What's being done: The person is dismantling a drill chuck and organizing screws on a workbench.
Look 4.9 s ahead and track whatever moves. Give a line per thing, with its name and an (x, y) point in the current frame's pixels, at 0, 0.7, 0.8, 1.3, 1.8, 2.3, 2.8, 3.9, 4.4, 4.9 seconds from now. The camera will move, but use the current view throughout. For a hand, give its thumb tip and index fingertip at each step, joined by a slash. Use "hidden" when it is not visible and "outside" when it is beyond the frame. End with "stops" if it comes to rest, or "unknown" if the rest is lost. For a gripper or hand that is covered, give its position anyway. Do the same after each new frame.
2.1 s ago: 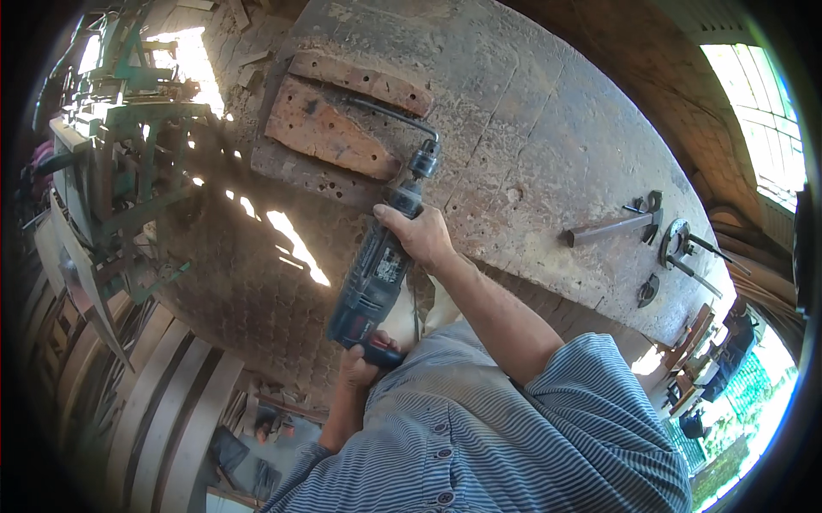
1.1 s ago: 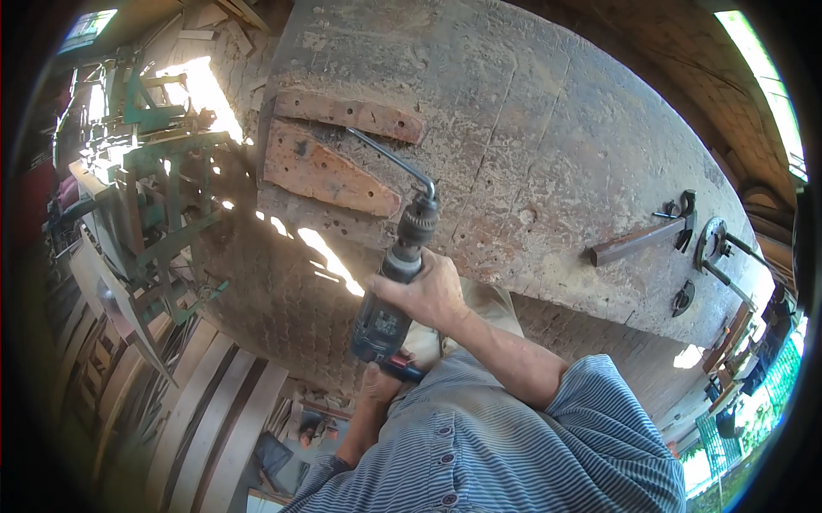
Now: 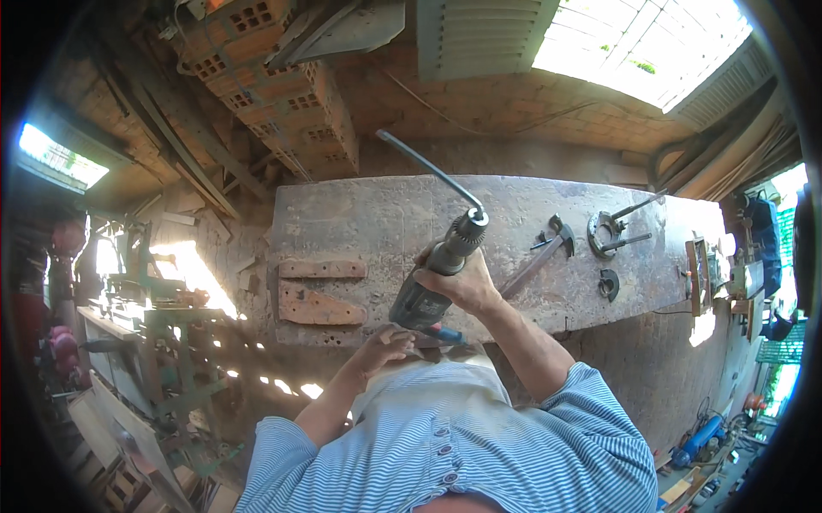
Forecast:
blue-black electric drill: (425, 295) (436, 295) (434, 295) (436, 276) (441, 275) (437, 280) (435, 297) (435, 280) (441, 272) (438, 267)
metal drill chuck with shank: (467, 231) (427, 237) (423, 235) (420, 202) (424, 219) (422, 197) hidden (415, 216) (423, 208) (429, 201)
L-shaped hex key: (434, 169) (401, 203) (397, 205) (401, 200) (384, 195) (411, 192) hidden (409, 184) (426, 184) (446, 184)
left hand: (410, 342)/(412, 330) (385, 202)/(342, 204) (386, 193)/(344, 209) (389, 224)/(361, 241) (386, 180)/(352, 187) (402, 230)/(377, 236) (545, 240)/(539, 239) (450, 155)/(436, 155) (521, 189)/(515, 190) (490, 174)/(466, 174)
right hand: (422, 276)/(425, 263) (416, 286)/(422, 269) (412, 283)/(417, 265) (393, 215)/(402, 215) (407, 247)/(402, 233) (404, 203)/(415, 205) (408, 233)/(400, 217) (395, 236)/(406, 220) (410, 231)/(406, 223) (416, 219)/(413, 210)

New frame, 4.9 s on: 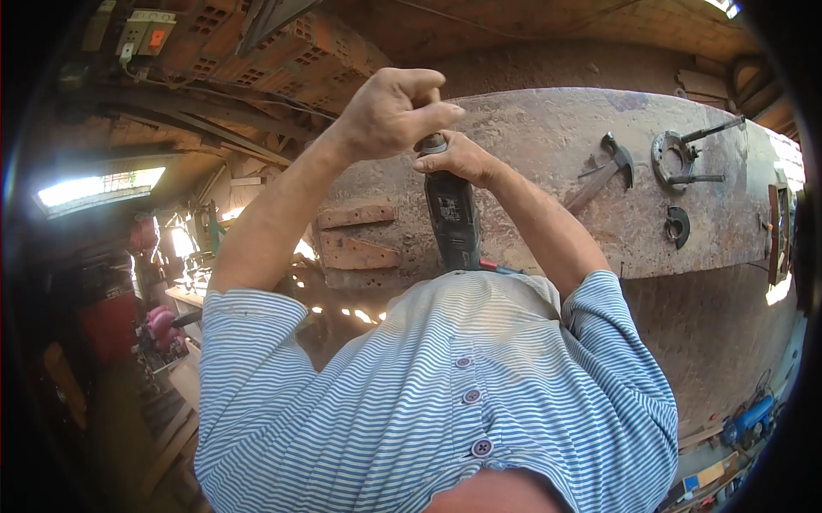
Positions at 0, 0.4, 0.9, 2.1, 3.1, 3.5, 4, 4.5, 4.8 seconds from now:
blue-black electric drill: (451, 215) (449, 219) (440, 237) (490, 253) (521, 250) (513, 246) (510, 247) (522, 245) (527, 248)
metal drill chuck with shank: (432, 142) (424, 141) (409, 171) (433, 211) (444, 202) (428, 208) (423, 212) (434, 205) (442, 204)
L-shaped hex key: (418, 133) (427, 136) hidden (431, 178) (440, 169) (424, 179) (423, 186) (428, 176) (435, 173)
left hand: (458, 115)/(424, 123) (455, 111)/(428, 123) (524, 112)/(516, 82) (411, 258)/(405, 270) (435, 276)/(430, 270) (461, 309)/(456, 303) (475, 337)/(468, 326) (472, 302)/(464, 289) (447, 260)/(450, 268)
right hand: (414, 168)/(419, 153) (412, 172)/(415, 162) (395, 199)/(401, 185) (461, 251)/(472, 217) (524, 293)/(545, 247) (527, 291)/(542, 240) (537, 296)/(550, 248) stops

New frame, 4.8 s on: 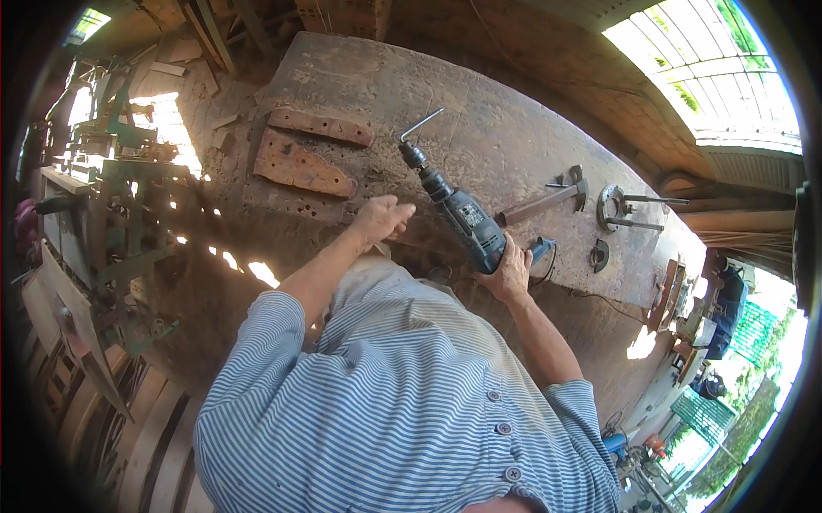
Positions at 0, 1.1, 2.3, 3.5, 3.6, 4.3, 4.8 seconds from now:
blue-black electric drill: (473, 228) (474, 228) (470, 213) (498, 213) stops
metal drill chuck with shank: (411, 155) (413, 158) (318, 70) (481, 275) (482, 297) (473, 418) (504, 438)
L-shaped hex key: (421, 123) (421, 124) (304, 26) (503, 204) (497, 224) (493, 379) (535, 407)
left hand: (412, 208)/(405, 219) (405, 143)/(405, 156) (301, 49)/(318, 57) (515, 239)/(506, 257) (509, 271)/(495, 281) (483, 406)/(474, 408) (512, 432)/(506, 428)
right hand: (477, 274)/(509, 233) (476, 271)/(509, 231) (428, 177)/(442, 166) (491, 306)/(484, 312) (492, 325)/(487, 328) (491, 431)/(486, 423) (511, 453)/(506, 448)

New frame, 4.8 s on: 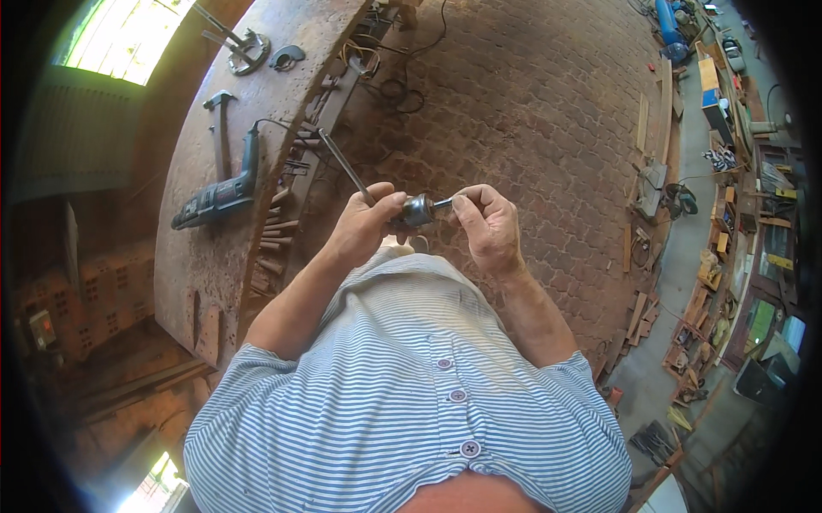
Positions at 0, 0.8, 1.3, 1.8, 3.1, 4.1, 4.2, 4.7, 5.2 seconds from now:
metal drill chuck with shank: (415, 210) (427, 10) outside outside outside outside outside outside outside
L-shaped hex key: (345, 167) outside outside outside outside outside outside outside outside
left hand: (402, 196)/(402, 202) (400, 8)/(434, 18) outside outside outside outside outside outside outside
right hand: (457, 197)/(452, 202) (411, 2)/(416, 2) outside outside outside outside outside outside outside

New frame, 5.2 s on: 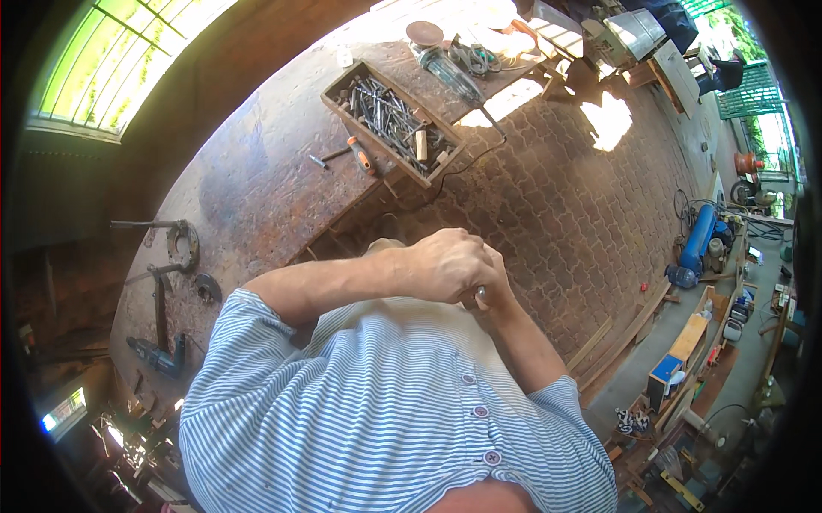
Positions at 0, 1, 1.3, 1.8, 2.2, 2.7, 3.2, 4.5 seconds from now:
metal drill chuck with shank: (445, 288) (512, 132) (507, 126) (518, 135) (519, 157) (508, 165) (516, 166) (514, 137)
L-shaped hex key: (480, 294) (504, 104) (506, 95) (523, 108) (535, 130) (533, 132) (540, 131) (531, 100)
short pale wooden handle: (421, 145) (421, 145) (430, 146) (445, 147) stops
left hand: (471, 296)/(480, 290) (423, 169)/(413, 174) (423, 144)/(417, 146) (444, 165)/(433, 164) (448, 168)/(440, 164) (422, 170)/(413, 168) (390, 122)/(390, 121) (442, 154)/(431, 162)
right hand: (454, 259)/(451, 253) (505, 136)/(501, 142) (508, 126)/(494, 132) (507, 126)/(505, 132) (506, 142)/(503, 149) (498, 171)/(499, 171) (503, 154)/(502, 159) (499, 128)/(500, 133)

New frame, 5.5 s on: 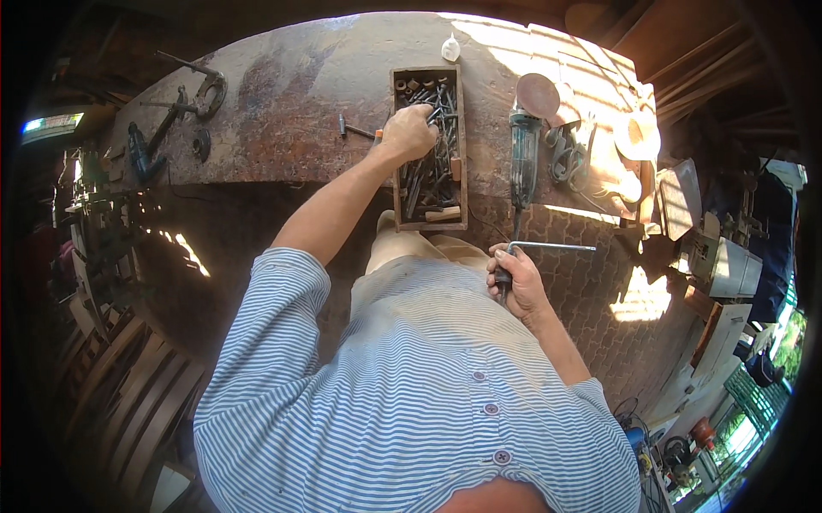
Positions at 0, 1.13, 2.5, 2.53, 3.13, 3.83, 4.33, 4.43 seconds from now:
metal drill chuck with shank: (505, 271) (508, 237) (507, 263) (507, 263) (507, 267) (518, 244) (538, 255) (537, 253)
left hand: (435, 128)/(427, 120) (428, 228)/(417, 226) (404, 176)/(397, 177) (414, 184)/(409, 183) (448, 198)/(443, 196) (445, 193)/(444, 189) (437, 190)/(439, 186) (437, 189)/(439, 184)
right hand: (500, 253)/(495, 251) (484, 245)/(488, 222) (502, 245)/(500, 243) (501, 244)/(499, 243) (493, 259)/(492, 243) (536, 226)/(516, 221) (561, 240)/(549, 238) (560, 239)/(548, 238)

